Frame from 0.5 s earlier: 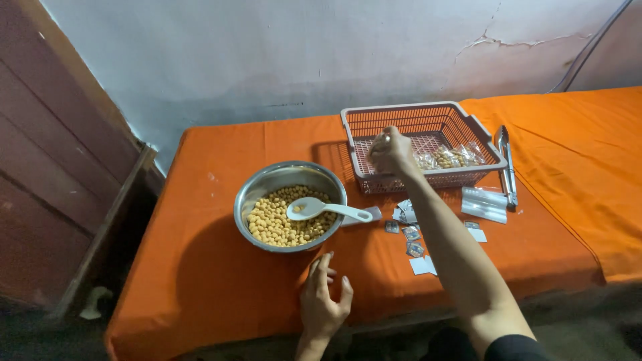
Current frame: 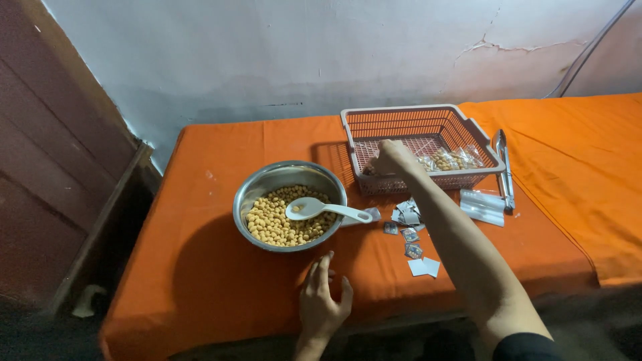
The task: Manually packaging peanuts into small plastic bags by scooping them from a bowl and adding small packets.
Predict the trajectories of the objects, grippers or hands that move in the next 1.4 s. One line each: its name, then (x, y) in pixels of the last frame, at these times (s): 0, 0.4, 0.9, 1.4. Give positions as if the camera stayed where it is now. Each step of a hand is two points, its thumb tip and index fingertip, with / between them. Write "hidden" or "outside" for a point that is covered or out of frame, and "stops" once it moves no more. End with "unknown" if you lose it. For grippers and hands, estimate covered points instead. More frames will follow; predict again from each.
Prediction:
right hand: (376, 160)/(383, 163) (373, 162)/(387, 164) (473, 212)/(473, 200) (484, 213)/(487, 213)

